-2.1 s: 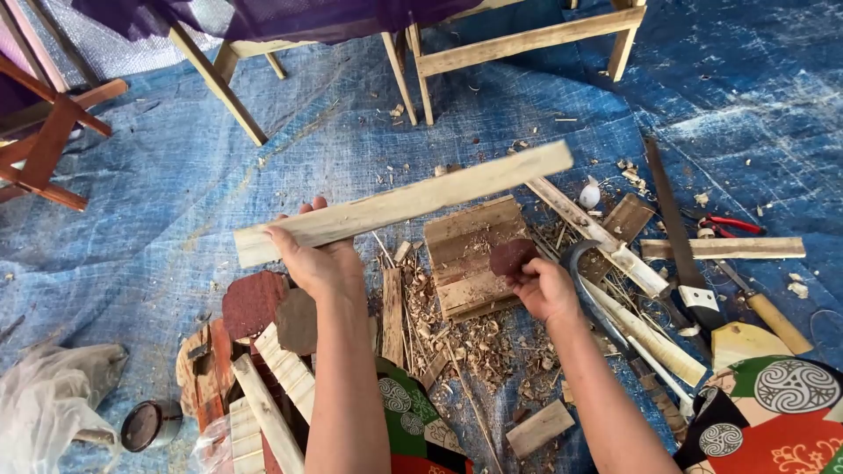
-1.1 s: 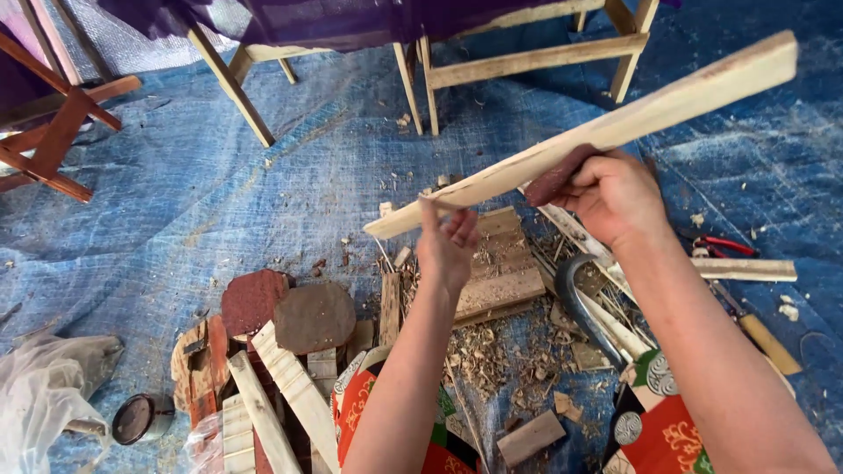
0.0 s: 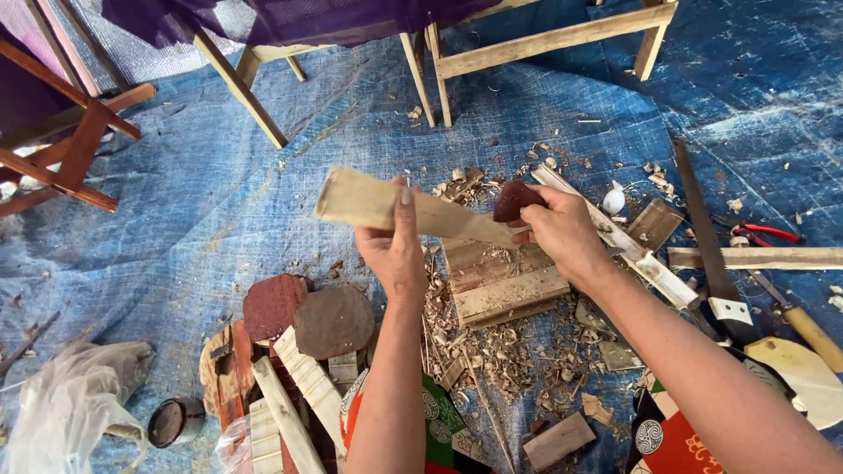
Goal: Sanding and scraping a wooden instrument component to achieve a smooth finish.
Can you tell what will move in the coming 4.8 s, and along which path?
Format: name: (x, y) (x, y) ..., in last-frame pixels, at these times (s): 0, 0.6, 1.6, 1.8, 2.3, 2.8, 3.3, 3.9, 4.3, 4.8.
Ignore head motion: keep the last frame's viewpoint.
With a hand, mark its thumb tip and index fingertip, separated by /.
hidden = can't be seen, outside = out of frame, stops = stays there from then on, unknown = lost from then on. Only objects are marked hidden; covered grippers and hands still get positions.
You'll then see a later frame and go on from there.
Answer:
long pale wooden slat: (432, 216) (484, 224) (443, 206) (436, 206) (456, 203) (466, 212) (443, 209) (440, 212) (454, 214) (438, 211)
red sandpaper with grey backing: (515, 201) (447, 220) (592, 153) (639, 151) (587, 153) (496, 200) (644, 154) (599, 165) (506, 204) (606, 156)
left hand: (402, 189)/(394, 186) (358, 211)/(379, 202) (297, 224)/(322, 216) (290, 225)/(317, 216) (309, 219)/(335, 209) (331, 215)/(357, 206) (299, 222)/(327, 211) (300, 221)/(332, 209) (324, 212)/(354, 199) (302, 220)/(333, 207)
right hand: (523, 214)/(512, 190) (444, 249)/(423, 230) (588, 177)/(560, 167) (648, 162)/(626, 142) (578, 176)/(556, 164) (507, 223)/(480, 204) (657, 163)/(638, 143) (598, 188)/(577, 177) (521, 200)/(500, 203) (602, 181)/(579, 165)

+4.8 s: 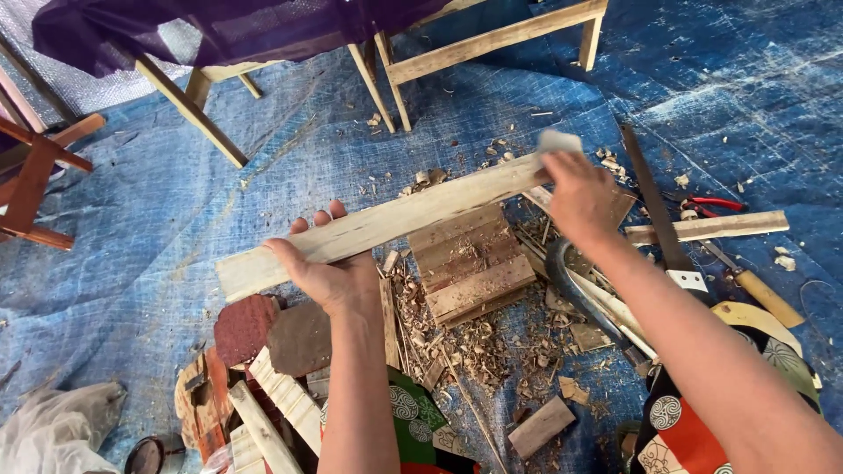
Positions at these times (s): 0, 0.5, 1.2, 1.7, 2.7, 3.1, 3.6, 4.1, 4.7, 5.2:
long pale wooden slat: (400, 217) (433, 224) (411, 223) (406, 215) (392, 224) (442, 224) (396, 223) (439, 227) (398, 236) (382, 253)
red sandpaper with grey backing: (558, 149) (424, 224) (519, 165) (532, 154) (589, 164) (438, 225) (601, 167) (425, 229) (565, 165) (478, 255)
left hand: (262, 240)/(294, 224) (305, 230)/(337, 215) (272, 243)/(304, 226) (252, 246)/(284, 227) (295, 242)/(326, 222) (303, 236)/(334, 218) (245, 255)/(278, 234) (314, 233)/(348, 213) (246, 246)/(286, 222) (288, 234)/(335, 219)
right hand: (557, 173)/(534, 159) (439, 248)/(419, 234) (519, 166)/(496, 179) (541, 178)/(516, 166) (466, 245)/(441, 232) (471, 244)/(445, 231) (610, 183)/(600, 166) (444, 255)/(419, 244) (574, 175)/(562, 157) (476, 275)/(461, 269)

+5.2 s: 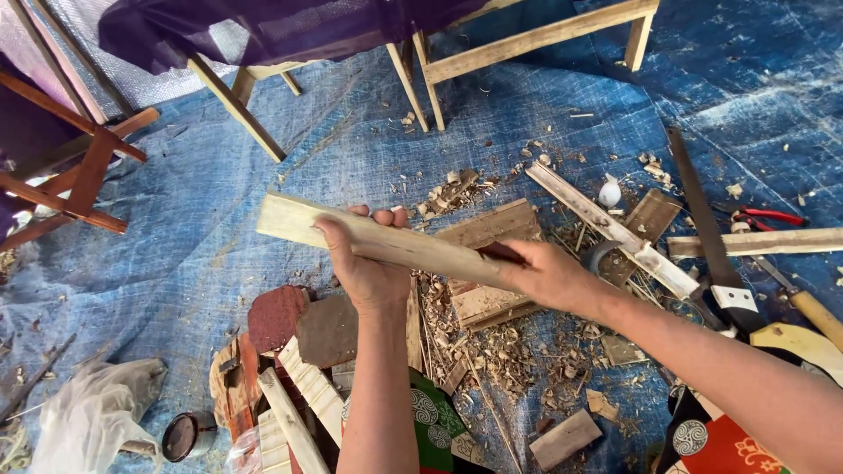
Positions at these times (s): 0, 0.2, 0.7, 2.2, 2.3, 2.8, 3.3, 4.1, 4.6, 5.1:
long pale wooden slat: (402, 246) (409, 238) (499, 221) (563, 292) (566, 299) (570, 290) (541, 293) (551, 297) (528, 275) (524, 273)
red sandpaper with grey backing: (501, 252) (500, 260) (526, 222) (655, 103) (646, 109) (670, 101) (562, 161) (655, 88) (536, 198) (567, 178)
left hand: (311, 225)/(356, 211) (316, 210)/(354, 196) (460, 194)/(488, 210) (561, 260)/(578, 261) (565, 260)/(582, 254) (572, 253)/(584, 280) (541, 231)/(570, 271) (552, 251)/(586, 277) (519, 230)/(553, 249) (510, 222)/(549, 241)
right hand: (497, 272)/(482, 265) (483, 275)/(485, 276) (510, 226)/(505, 227) (656, 125)/(634, 112) (648, 140)/(622, 132) (666, 126)/(645, 110) (561, 193)/(544, 175) (657, 112)/(633, 93) (538, 250)/(526, 212) (597, 204)/(552, 197)

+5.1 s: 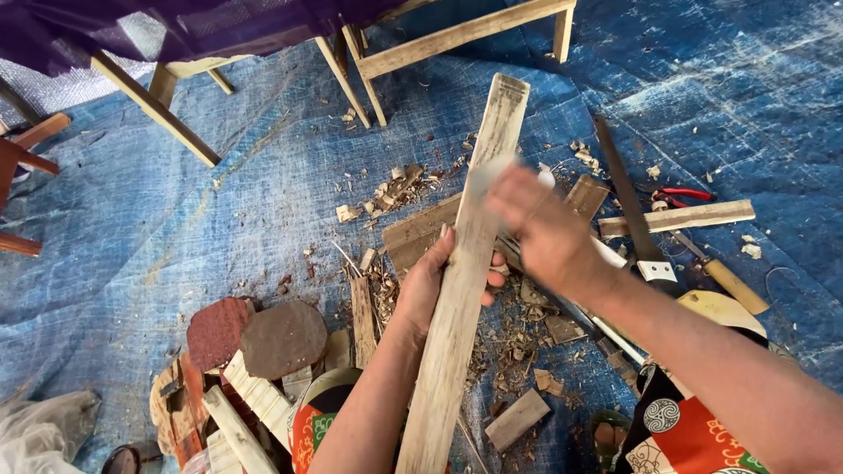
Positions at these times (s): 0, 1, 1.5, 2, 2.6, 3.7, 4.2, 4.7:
long pale wooden slat: (466, 276) (473, 285) (459, 282) (474, 291) (474, 296) (446, 298) (461, 300) (461, 297)
red sandpaper with grey backing: (495, 182) (514, 144) (459, 224) (564, 110) (570, 104) (455, 241) (573, 113) (522, 141)
left hand: (448, 227)/(488, 243) (453, 247)/(495, 259) (444, 238)/(482, 250) (454, 257)/(495, 263) (457, 259)/(497, 271) (429, 248)/(468, 245) (442, 259)/(485, 264) (440, 254)/(487, 282)
right hand: (526, 205)/(482, 201) (522, 172)/(501, 157) (478, 257)/(455, 237) (579, 136)/(563, 115) (588, 131)/(567, 106) (472, 264)/(453, 248) (588, 134)/(566, 104) (536, 162)/(521, 146)

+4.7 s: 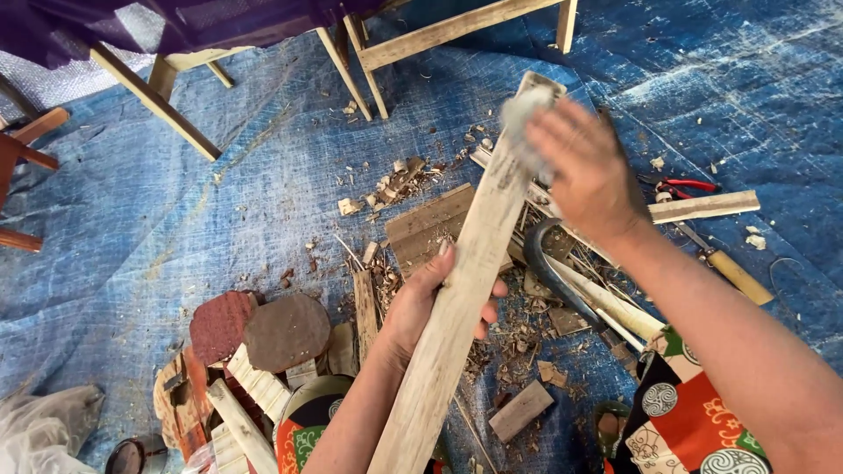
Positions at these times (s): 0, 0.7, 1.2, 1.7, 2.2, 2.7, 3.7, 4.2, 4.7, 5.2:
long pale wooden slat: (468, 284) (462, 285) (427, 265) (384, 217) (362, 215) (372, 217) (384, 213) (384, 214) stops
red sandpaper with grey backing: (529, 125) (506, 154) (568, 133) (422, 224) (520, 137) (475, 158) (574, 104) (515, 125) (445, 194) (537, 121)
left hand: (446, 242)/(494, 269) (444, 235)/(495, 270) (373, 209)/(420, 199) (371, 199)/(365, 187) (322, 204)/(335, 195) (330, 206)/(344, 204) (328, 213)/(355, 183) (330, 215)/(358, 189) (341, 216)/(366, 197) (334, 215)/(363, 201)
right hand: (544, 146)/(528, 130) (521, 165)/(505, 149) (564, 148)/(562, 144) (430, 229)/(421, 228) (526, 159)/(507, 141) (477, 170)/(459, 170) (567, 130)/(548, 131) (512, 151)/(493, 138) (440, 224)/(426, 206) (533, 145)/(513, 140)

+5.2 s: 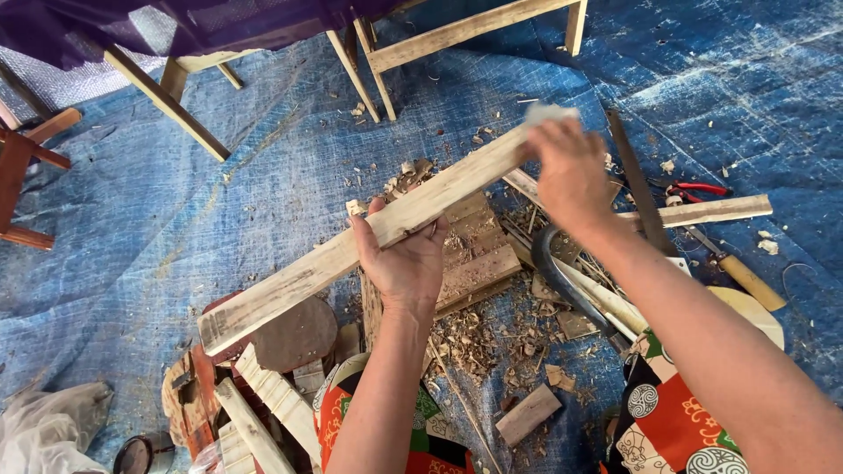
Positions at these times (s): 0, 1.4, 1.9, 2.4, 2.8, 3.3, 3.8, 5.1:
red sandpaper with grey backing: (548, 122) (567, 100) (460, 169) (447, 185) (533, 111) (437, 203) (540, 116) (489, 149)
left hand: (345, 214)/(373, 201) (348, 213)/(387, 223) (339, 214)/(381, 223) (353, 212)/(389, 224) (330, 215)/(375, 225) stops
right hand: (543, 147)/(523, 141) (560, 123)/(554, 101) (475, 186)/(459, 162) (461, 208)/(447, 180) (527, 133)/(524, 112) (444, 234)/(431, 209) (531, 139)/(524, 118) (490, 178)/(481, 154)

